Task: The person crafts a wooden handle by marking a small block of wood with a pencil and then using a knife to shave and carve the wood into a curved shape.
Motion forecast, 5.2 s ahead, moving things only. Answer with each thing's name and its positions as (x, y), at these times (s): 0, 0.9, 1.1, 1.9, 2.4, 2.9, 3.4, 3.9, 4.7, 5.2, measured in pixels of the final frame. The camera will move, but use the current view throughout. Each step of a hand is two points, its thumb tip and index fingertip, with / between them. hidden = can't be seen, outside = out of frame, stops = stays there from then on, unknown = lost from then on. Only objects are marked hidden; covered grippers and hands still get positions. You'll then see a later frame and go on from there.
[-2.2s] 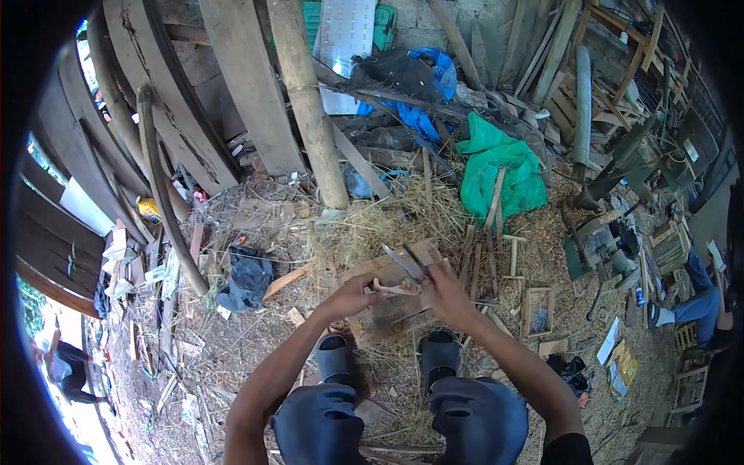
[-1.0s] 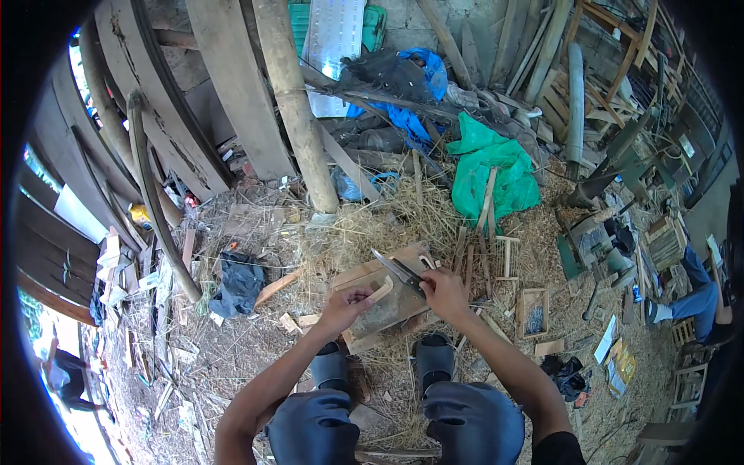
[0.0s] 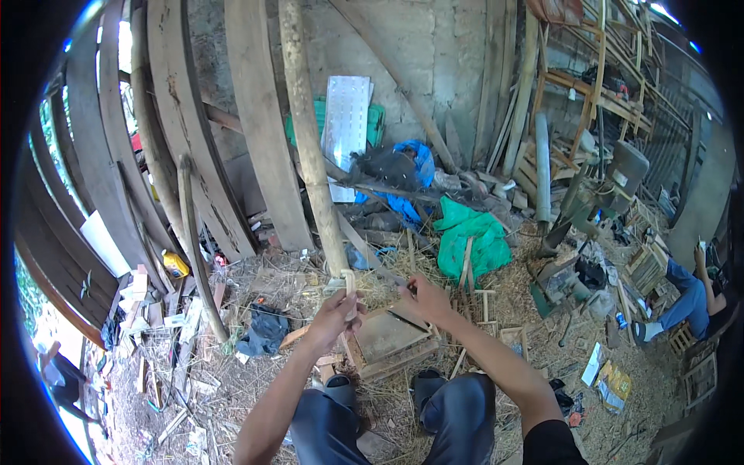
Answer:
knife with dark handle: (399, 280) (365, 304) (372, 299) (399, 286) (399, 286) (407, 255) (453, 244) (415, 258) (399, 260) (436, 277)
curved pale wooden handle: (350, 293) (388, 289) (390, 285) (388, 296) (390, 289) (388, 286) (376, 287) (387, 284) (387, 284) (353, 294)
left hand: (356, 300)/(365, 297) (384, 307)/(384, 315) (384, 304)/(386, 314) (389, 306)/(386, 304) (385, 295)/(385, 290) (384, 291)/(387, 289) (365, 293)/(384, 287) (387, 297)/(383, 286) (380, 293)/(386, 287) (361, 297)/(360, 300)
right hand: (405, 293)/(415, 284) (402, 299)/(405, 298) (402, 291)/(407, 294) (418, 287)/(423, 289) (392, 281)/(398, 276) (399, 278)/(400, 282) (434, 258)/(423, 261) (397, 279)/(400, 279) (401, 279)/(403, 284) (434, 282)/(438, 286)

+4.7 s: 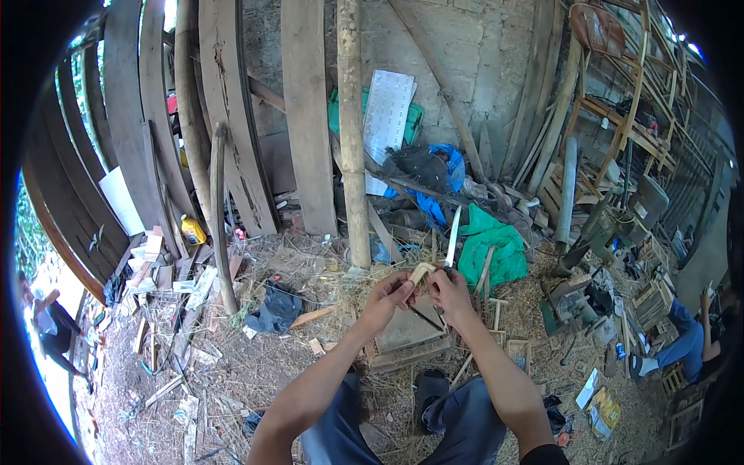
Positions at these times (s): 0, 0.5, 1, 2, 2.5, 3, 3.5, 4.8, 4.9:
knife with dark handle: (451, 246) (466, 272) (462, 308) (513, 311) (473, 361) (468, 359) stops
curved pale wooden handle: (417, 274) (378, 282) (411, 308) (477, 321) (456, 365) (458, 359) (439, 290) (416, 317) (411, 312)
black pencil: (427, 319) (427, 319) (427, 319) (493, 323) (465, 362) hidden hidden hidden hidden
left hand: (410, 282)/(416, 278) (385, 286)/(384, 289) (407, 318)/(406, 306) (480, 327)/(473, 335) (457, 367)/(453, 370) (457, 365)/(457, 357) (425, 292)/(423, 287) (402, 331)/(404, 319) (379, 335)/(377, 327)
right hand: (431, 271)/(433, 277) (457, 281)/(460, 286) (464, 319)/(468, 318) (506, 324)/(501, 324) (468, 370)/(466, 370) (469, 361)/(466, 355) (452, 296)/(450, 291) (434, 335)/(436, 315) (447, 344)/(452, 327)

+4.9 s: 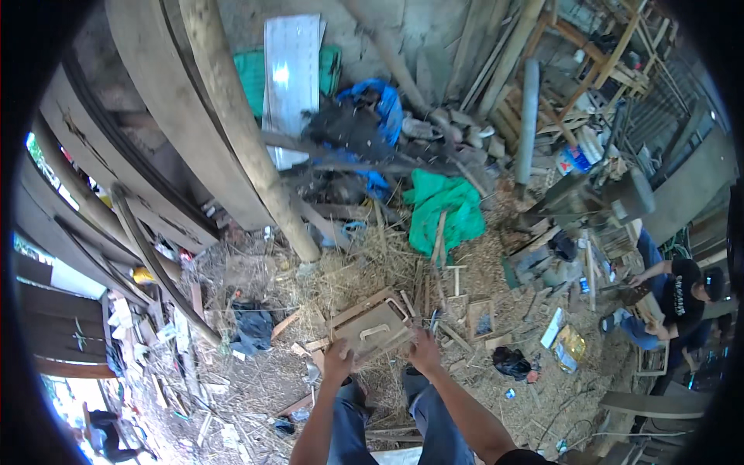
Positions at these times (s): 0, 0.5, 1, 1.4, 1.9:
left hand: (351, 352)/(347, 344) (284, 449)/(286, 447) outside/(302, 460) (334, 404)/(336, 400) (483, 406)/(481, 402)
right hand: (412, 347)/(414, 329) (499, 428)/(501, 427) (490, 390)/(489, 387) (535, 459)/(539, 452) (579, 429)/(581, 423)

